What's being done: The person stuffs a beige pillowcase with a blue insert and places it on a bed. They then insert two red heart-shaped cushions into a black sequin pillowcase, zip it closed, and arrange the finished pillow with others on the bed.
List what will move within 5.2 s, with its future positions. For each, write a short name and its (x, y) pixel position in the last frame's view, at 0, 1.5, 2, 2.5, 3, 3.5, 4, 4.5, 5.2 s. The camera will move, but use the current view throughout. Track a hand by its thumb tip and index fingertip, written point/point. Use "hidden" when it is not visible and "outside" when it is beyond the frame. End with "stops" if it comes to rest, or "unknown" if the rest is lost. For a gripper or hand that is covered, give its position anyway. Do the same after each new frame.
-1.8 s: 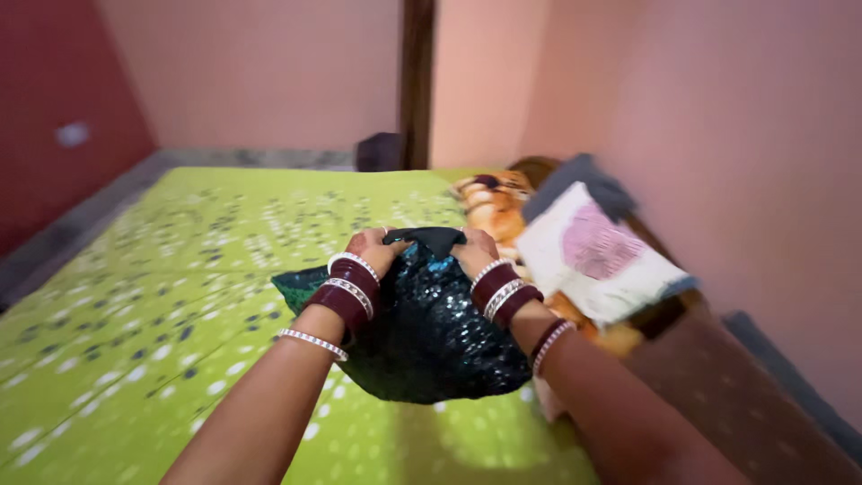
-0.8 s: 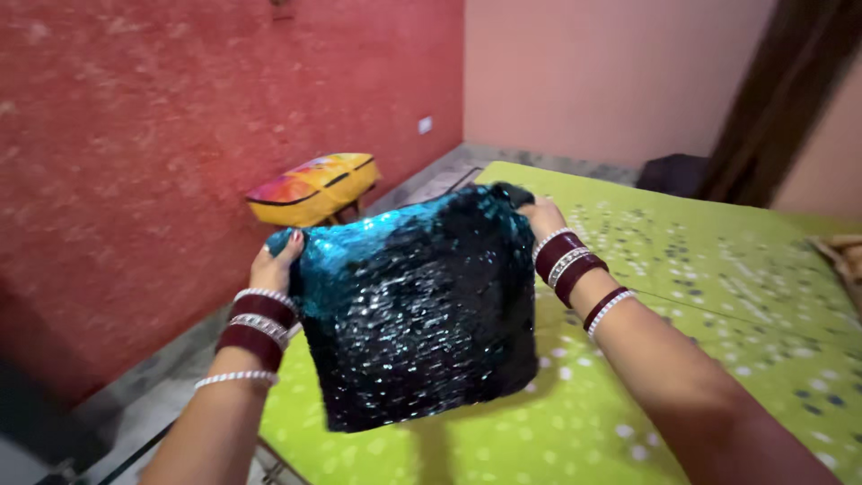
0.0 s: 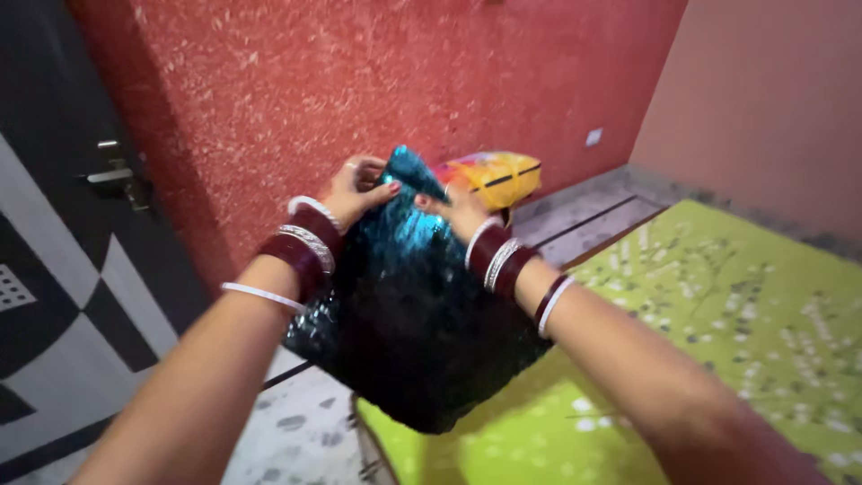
black and teal sequin pillow: (420, 303) (446, 147) (536, 160) (623, 156) (710, 167) (769, 149) (820, 127) outside outside
left hand: (395, 187)/(387, 170) (409, 76)/(411, 67) (510, 84)/(517, 77) (609, 82)/(617, 73) (687, 99)/(692, 90) (759, 83)/(764, 75) (807, 73)/(810, 69) outside outside
right hand: (419, 200)/(426, 195) (495, 92)/(497, 95) (596, 108)/(600, 112) (698, 109)/(700, 114) (798, 128)/(801, 130) outside outside outside outside

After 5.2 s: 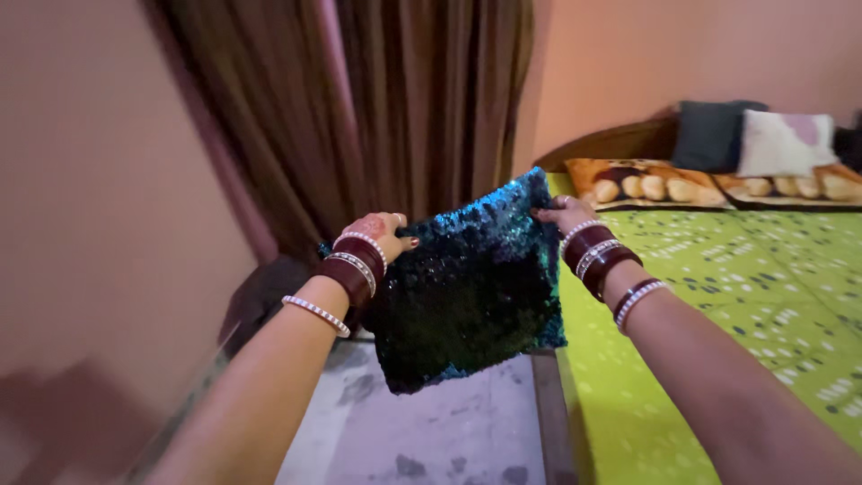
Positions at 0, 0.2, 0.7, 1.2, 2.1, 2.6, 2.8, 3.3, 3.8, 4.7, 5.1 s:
black and teal sequin pillow: (461, 286) (504, 276) (576, 260) (602, 239) (650, 157) (667, 170) (661, 173) (642, 165) (598, 163) stops
white cushion with pink leaf print: (778, 145) (778, 145) (778, 145) (778, 145) (778, 145) (778, 145) (778, 145) (778, 145) (778, 145) (840, 126) (732, 148)
left hand: (417, 241)/(401, 224) (468, 220)/(455, 203) (530, 193)/(526, 180) (570, 168)/(569, 161) (653, 99)/(648, 98) (664, 108)/(662, 106) (656, 110)/(653, 108) (637, 89)/(639, 89) (631, 150)/(647, 144) (653, 264)/(659, 263) (675, 150)/(685, 170)
right hand: (535, 214)/(538, 210) (591, 212)/(596, 212) (659, 202)/(670, 207) (691, 188)/(700, 190) (758, 223)/(755, 224) (710, 227)/(705, 233) (688, 214)/(689, 221) (653, 189)/(664, 204) (639, 218)/(639, 224) (820, 182)/(860, 179) (696, 198)/(727, 200)

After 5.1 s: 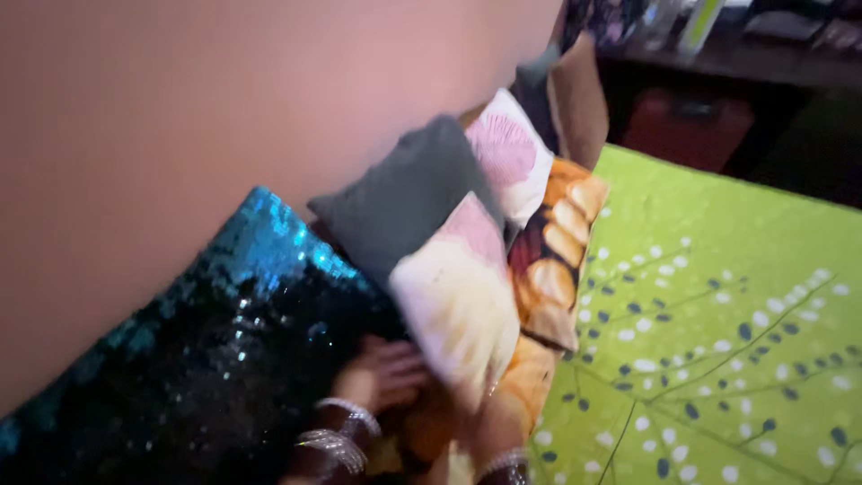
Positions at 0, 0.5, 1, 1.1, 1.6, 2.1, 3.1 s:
white cushion with pink leaf print: (458, 299) (396, 343) (381, 332) (382, 326) (409, 330) (467, 363) (467, 363)
left hand: (370, 338)/(402, 348) (340, 339)/(344, 296) (327, 308)/(321, 297) (329, 302)/(312, 312) (356, 320)/(353, 292) outside outside
right hand: (471, 384)/(498, 358) (422, 355)/(447, 329) (420, 360)/(437, 339) (418, 361)/(435, 339) (492, 399)/(483, 401) outside outside

